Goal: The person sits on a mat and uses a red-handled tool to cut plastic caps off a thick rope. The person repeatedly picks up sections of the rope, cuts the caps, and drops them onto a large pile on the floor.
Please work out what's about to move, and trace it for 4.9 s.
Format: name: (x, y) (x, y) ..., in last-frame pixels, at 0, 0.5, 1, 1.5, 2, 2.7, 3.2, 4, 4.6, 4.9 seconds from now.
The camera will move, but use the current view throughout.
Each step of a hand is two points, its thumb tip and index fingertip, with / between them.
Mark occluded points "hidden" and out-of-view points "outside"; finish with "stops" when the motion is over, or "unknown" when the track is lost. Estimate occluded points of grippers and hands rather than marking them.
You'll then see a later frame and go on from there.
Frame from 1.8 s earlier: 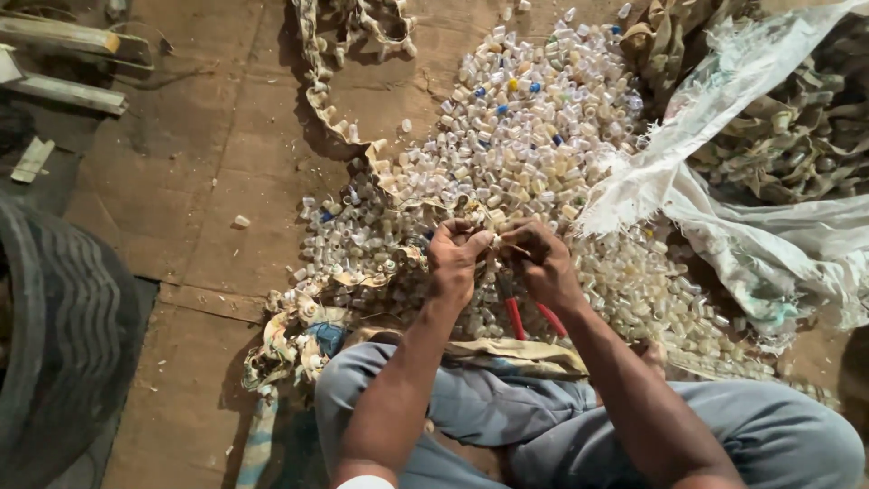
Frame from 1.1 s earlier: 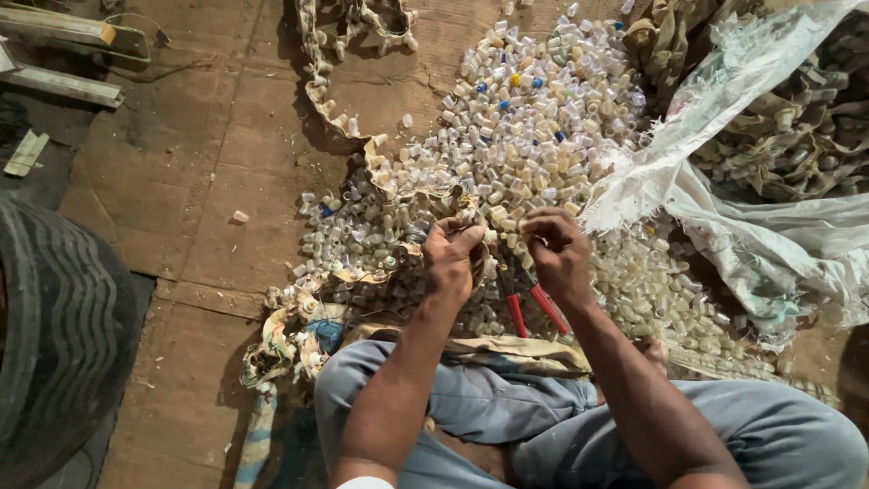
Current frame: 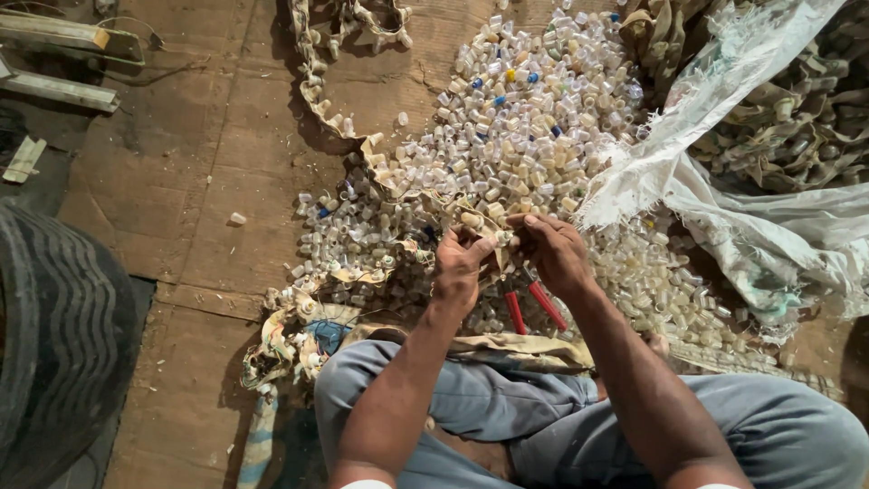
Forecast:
beige fabric rope with plastic caps: (434, 202) (434, 203) (434, 202) (428, 199) (421, 203) (402, 191) (410, 195) stops
left hand: (491, 239)/(476, 224) (497, 238)/(476, 225) (497, 240)/(478, 231) (477, 228)/(460, 222) (445, 212)/(433, 205) (406, 196)/(390, 189) (431, 204)/(423, 196) (432, 218)/(411, 205) stops
right hand: (530, 219)/(510, 221) (514, 229)/(503, 237) (506, 236)/(513, 252) (497, 244)/(505, 267) (482, 270)/(488, 293) (496, 303)/(489, 300) (490, 281)/(488, 261) (463, 284)/(473, 287) (473, 306)/(478, 329) (468, 296)/(467, 316)

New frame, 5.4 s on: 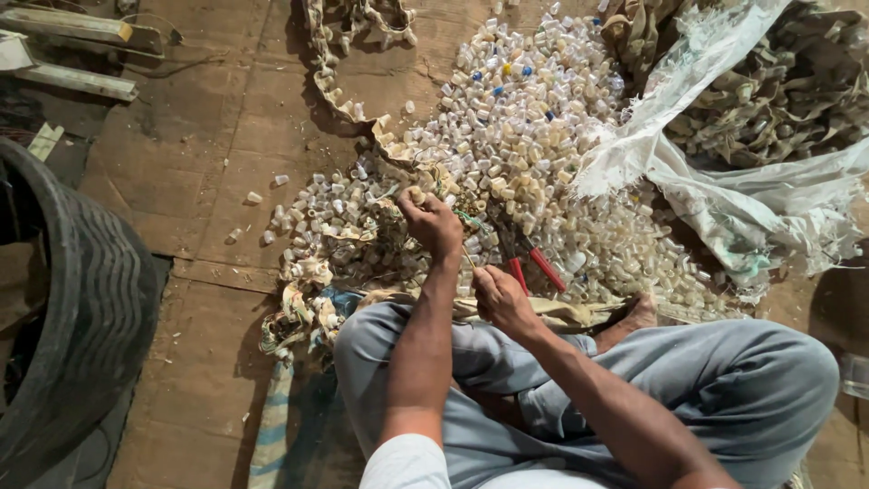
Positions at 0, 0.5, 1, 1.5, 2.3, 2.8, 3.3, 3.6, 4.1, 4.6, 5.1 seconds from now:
beige fabric rope with plastic caps: (420, 179) (392, 182) (412, 173) (417, 171) (419, 173) (421, 175) (433, 170) (436, 171) (442, 190) (441, 184) (444, 179)
left hand: (425, 198)/(411, 187) (404, 187)/(385, 178) (403, 192)/(380, 187) (404, 186)/(381, 187) (403, 188)/(384, 188) (413, 189)/(397, 184) (460, 196)/(418, 164) (475, 196)/(429, 158) (509, 218)/(475, 239) (478, 198)/(470, 216) (475, 192)/(468, 208)
right hand: (478, 269)/(477, 290) (509, 288)/(504, 311) (516, 258)/(517, 243) (470, 271)/(464, 276) (484, 282)/(475, 277) (495, 267)/(483, 273) (518, 221)/(513, 211) (488, 231)/(489, 243) (503, 237)/(494, 255) (493, 250)/(489, 270) (496, 256)/(496, 275)

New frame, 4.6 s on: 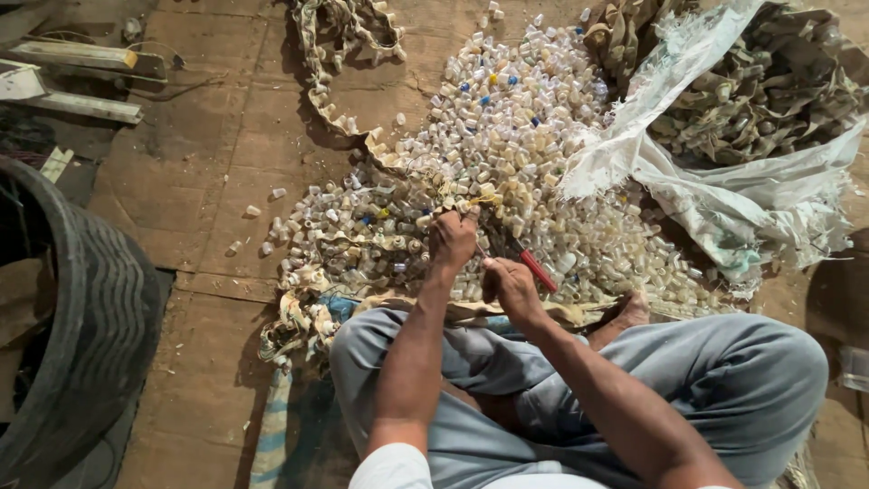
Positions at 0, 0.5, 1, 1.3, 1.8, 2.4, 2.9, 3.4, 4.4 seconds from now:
beige fabric rope with plastic caps: (437, 197) (439, 192) (438, 194) (438, 193) (436, 190) (443, 200) (431, 203) (426, 188) (471, 146)
left hand: (473, 210)/(466, 227) (470, 204)/(465, 220) (476, 205)/(472, 219) (474, 209)/(468, 222) (468, 209)/(457, 227) (475, 235)/(465, 240) (436, 210)/(432, 213) (452, 202)/(447, 203) (469, 223)/(457, 243)
right hand: (489, 259)/(486, 279) (493, 265)/(493, 283) (503, 282)/(499, 300) (505, 286)/(503, 304) (518, 276)/(523, 261) (484, 220)/(478, 211) (473, 256)/(477, 245) (486, 239)/(507, 206) (513, 157)/(499, 173)

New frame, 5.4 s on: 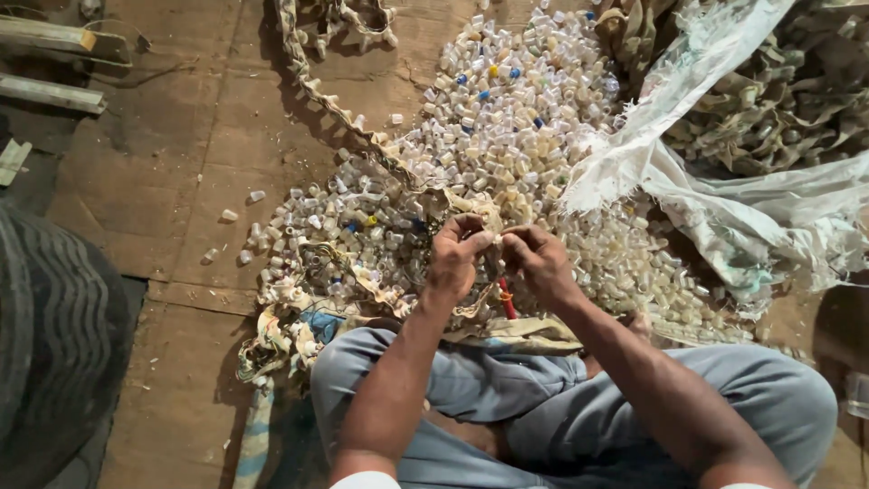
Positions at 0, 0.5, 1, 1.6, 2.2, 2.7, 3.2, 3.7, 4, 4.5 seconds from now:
beige fabric rope with plastic caps: (445, 198) (440, 198) (444, 201) (451, 211) (450, 207) (448, 206) (449, 208) (461, 202) stops
left hand: (491, 234)/(482, 220) (491, 240)/(475, 226) (492, 243)/(474, 227) (488, 231)/(480, 227) (485, 235)/(466, 227) (479, 231)/(460, 224) (479, 231)/(462, 226) (497, 254)/(492, 245) stops
right hand: (510, 241)/(504, 241) (510, 241)/(506, 245) (540, 229)/(536, 210) (520, 235)/(506, 232) (512, 240)/(504, 241) (512, 248)/(507, 263) (523, 235)/(508, 239) (520, 229)/(513, 233) (514, 237)/(509, 231) (519, 239)/(516, 225)

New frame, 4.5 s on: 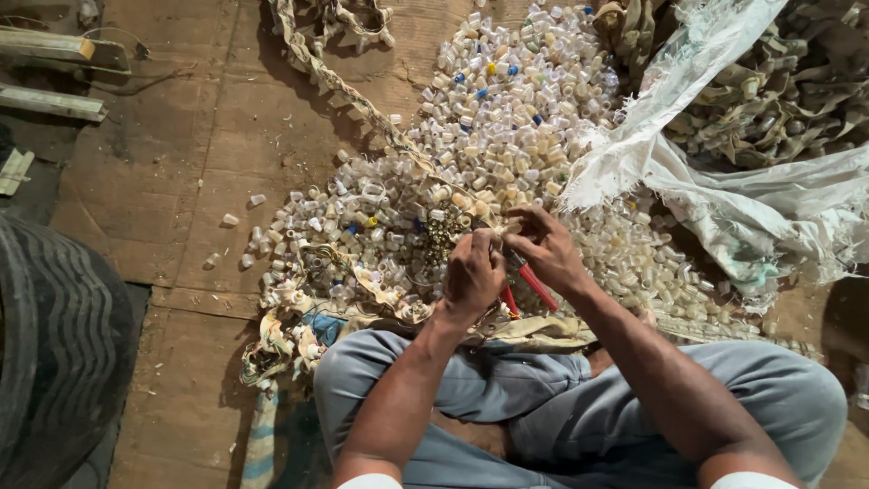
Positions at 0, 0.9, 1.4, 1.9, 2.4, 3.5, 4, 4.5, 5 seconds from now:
left hand: (498, 252)/(492, 240) (515, 254)/(506, 252) (487, 233)/(480, 235) (487, 236)/(480, 238) (497, 254)/(493, 255) (495, 236)/(494, 239) (505, 254)/(506, 257) (492, 239)/(487, 237) (490, 234)/(483, 232)
right hand: (515, 234)/(512, 220) (526, 219)/(520, 222) (509, 241)/(509, 235) (525, 235)/(517, 232) (512, 231)/(507, 229) (515, 240)/(513, 218) (516, 227)/(514, 210) (509, 236)/(506, 233) (525, 234)/(514, 231)

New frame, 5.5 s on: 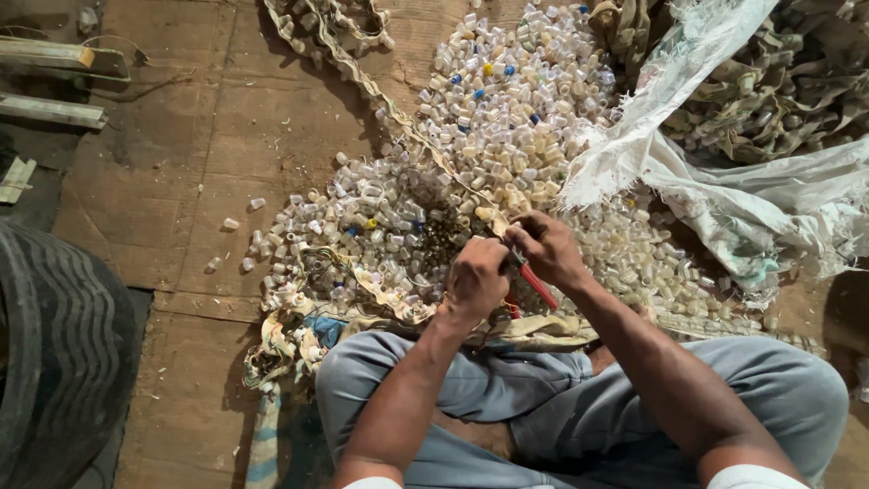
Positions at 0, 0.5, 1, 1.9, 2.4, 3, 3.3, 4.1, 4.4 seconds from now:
beige fabric rope with plastic caps: (462, 193) (454, 199) (454, 198) (452, 183) (443, 195) (440, 204) (448, 206) stops
left hand: (500, 258)/(500, 253) (488, 233)/(477, 229) (485, 230)/(476, 232) (496, 245)/(489, 243) (491, 239)/(485, 247) (481, 250)/(476, 247) (485, 251)/(479, 248) (480, 235)/(480, 235) (487, 238)/(484, 245)
right hand: (510, 230)/(510, 223) (504, 239)/(498, 230) (503, 233)/(500, 231) (502, 213)/(505, 224) (502, 230)/(503, 230) (516, 217)/(511, 207) (484, 218)/(488, 228) (495, 243)/(493, 236) (535, 219)/(531, 206)

